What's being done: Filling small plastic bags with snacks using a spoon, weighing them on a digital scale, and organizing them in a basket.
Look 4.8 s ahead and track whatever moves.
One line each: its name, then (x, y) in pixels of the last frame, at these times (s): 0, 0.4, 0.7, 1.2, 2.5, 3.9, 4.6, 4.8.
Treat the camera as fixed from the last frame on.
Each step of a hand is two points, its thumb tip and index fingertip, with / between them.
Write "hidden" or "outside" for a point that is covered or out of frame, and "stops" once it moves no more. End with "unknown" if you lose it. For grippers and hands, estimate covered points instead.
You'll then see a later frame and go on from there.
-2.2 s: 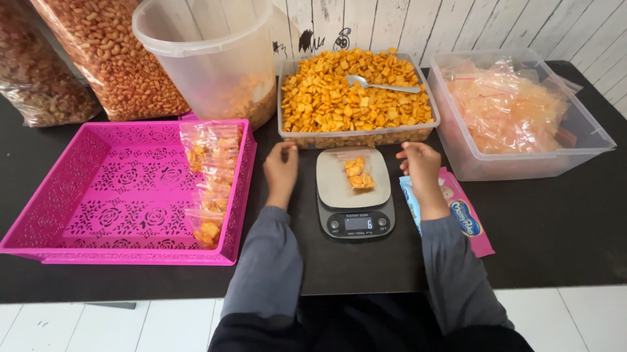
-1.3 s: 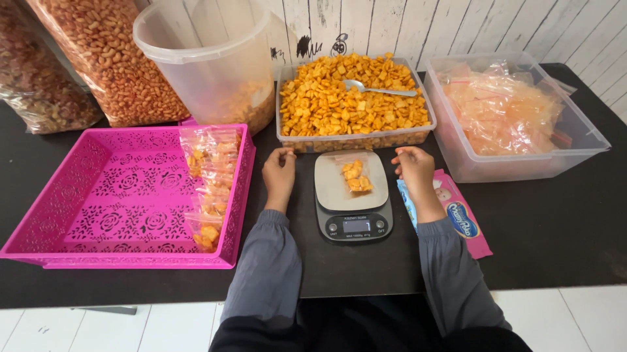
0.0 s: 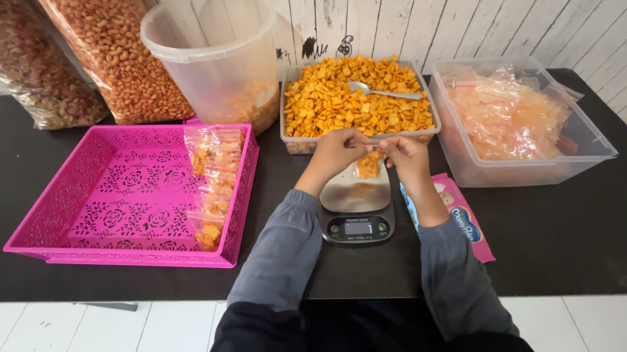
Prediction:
small clear bag of orange crackers: (368, 161) (361, 149) (302, 136) (194, 152) (200, 158) stops
small clear zip bag: hidden hidden hidden hidden hidden (515, 90) (454, 96) (409, 92)
left hand: (368, 152)/(368, 143) (348, 136)/(351, 134) (287, 121)/(287, 113) (175, 138)/(175, 133) (329, 117)/(321, 88) (500, 81)/(494, 85) (427, 95)/(433, 87) (383, 87)/(390, 81)
right hand: (384, 141)/(382, 141) (374, 127)/(375, 127) (317, 115)/(322, 118) (257, 131)/(260, 130) (409, 102)/(408, 96) (550, 100)/(552, 93) (499, 77)/(501, 70) (439, 86)/(441, 77)

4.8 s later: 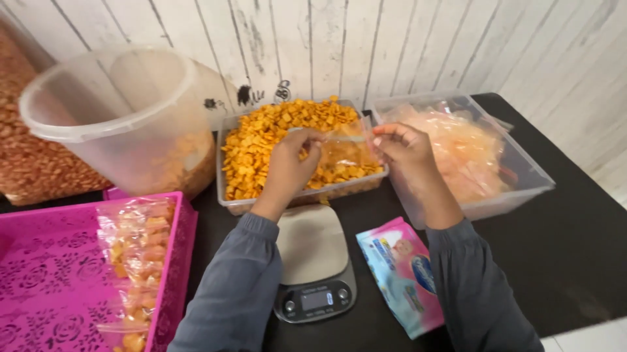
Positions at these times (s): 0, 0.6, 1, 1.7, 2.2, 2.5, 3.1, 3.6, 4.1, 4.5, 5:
small clear zip bag: (347, 149) (293, 124) (294, 129) (290, 128) (282, 129) (258, 131) (261, 133) (277, 137) (274, 136) (274, 140) (257, 133)
metal spoon: (320, 139) (320, 139) (320, 139) (320, 139) (320, 139) (324, 142) (337, 129) (328, 134) (329, 121) (308, 119) (317, 104)
left hand: (318, 147)/(324, 139) (303, 137)/(299, 127) (295, 132)/(289, 130) (306, 148)/(267, 88) (296, 139)/(277, 105) (272, 127)/(239, 102) (277, 132)/(245, 109) (293, 147)/(271, 118) (290, 144)/(267, 117) (292, 145)/(270, 117) (268, 130)/(245, 113)
right hand: (375, 140)/(376, 129) (302, 137)/(306, 123) (305, 125)/(304, 118) (308, 132)/(308, 124) (321, 129)/(329, 113) (348, 147)/(349, 138) (357, 112)/(352, 122) (352, 118)/(344, 126) (364, 106)/(355, 112) (340, 102)/(333, 108) (346, 89)/(338, 95)

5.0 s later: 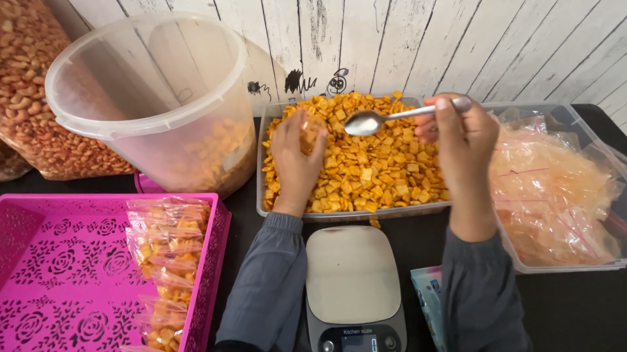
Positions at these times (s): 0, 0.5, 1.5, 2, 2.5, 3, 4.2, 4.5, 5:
small clear zip bag: (311, 134) (287, 131) (315, 139) (311, 139) (317, 144) (309, 141) (309, 142) stops
metal spoon: (400, 115) (344, 146) (389, 134) (383, 128) (342, 141) (389, 112) (375, 134) (374, 133) (357, 131)
left hand: (323, 131)/(300, 108) (298, 124)/(270, 105) (324, 143)/(304, 107) (324, 142)/(311, 123) (326, 152)/(317, 127) (320, 140)/(307, 123) (322, 141)/(310, 125) (324, 143)/(310, 124) (326, 144)/(310, 125)
right hand: (444, 100)/(427, 104) (357, 140)/(350, 143) (423, 124)/(411, 129) (431, 117)/(418, 121) (361, 134)/(358, 132) (436, 104)/(422, 102) (409, 120)/(396, 125) (417, 125)/(404, 131) (392, 120)/(379, 125)

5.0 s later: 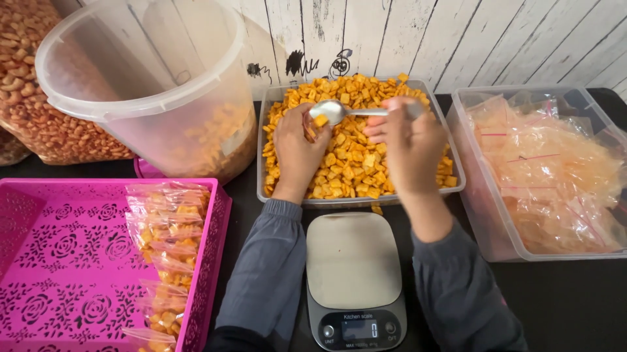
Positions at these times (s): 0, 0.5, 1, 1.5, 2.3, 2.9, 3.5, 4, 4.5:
small clear zip bag: (313, 128) (312, 126) (313, 125) (314, 124) (313, 124) (294, 113) (333, 141) (356, 184) (357, 240)
metal spoon: (360, 112) (405, 111) (389, 119) (379, 114) (364, 113) (384, 126) (392, 131) stops
left hand: (328, 128)/(312, 108) (328, 123)/(310, 106) (329, 124)/(312, 106) (329, 124)/(310, 107) (322, 133)/(309, 108) (309, 105)/(293, 90) (321, 118)/(316, 95) (349, 156)/(348, 150) (343, 217)/(338, 202)
right hand: (397, 101)/(383, 107) (439, 95)/(428, 103) (425, 106)/(411, 112) (426, 103)/(414, 110) (407, 100)/(394, 106) (419, 110)/(418, 114) (335, 167)/(335, 125) (363, 157)/(356, 147) (359, 217)/(363, 205)

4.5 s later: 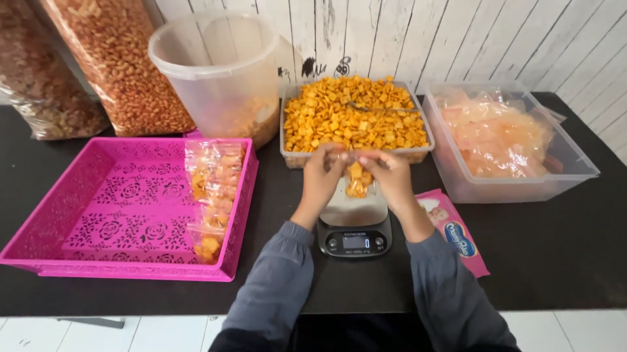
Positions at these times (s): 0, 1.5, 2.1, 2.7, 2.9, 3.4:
small clear zip bag: (357, 177) (349, 193) (346, 191) (313, 165) (296, 159) (208, 158)
left hand: (346, 156)/(343, 148) (290, 166)/(290, 164) (332, 174)/(324, 163) (309, 153)/(307, 148) (278, 146)/(275, 141) (182, 150)/(181, 144)
right hand: (358, 159)/(361, 152) (388, 165)/(386, 172) (352, 178)/(355, 166) (322, 149)/(324, 143) (310, 141)/(312, 139) (261, 145)/(261, 137)

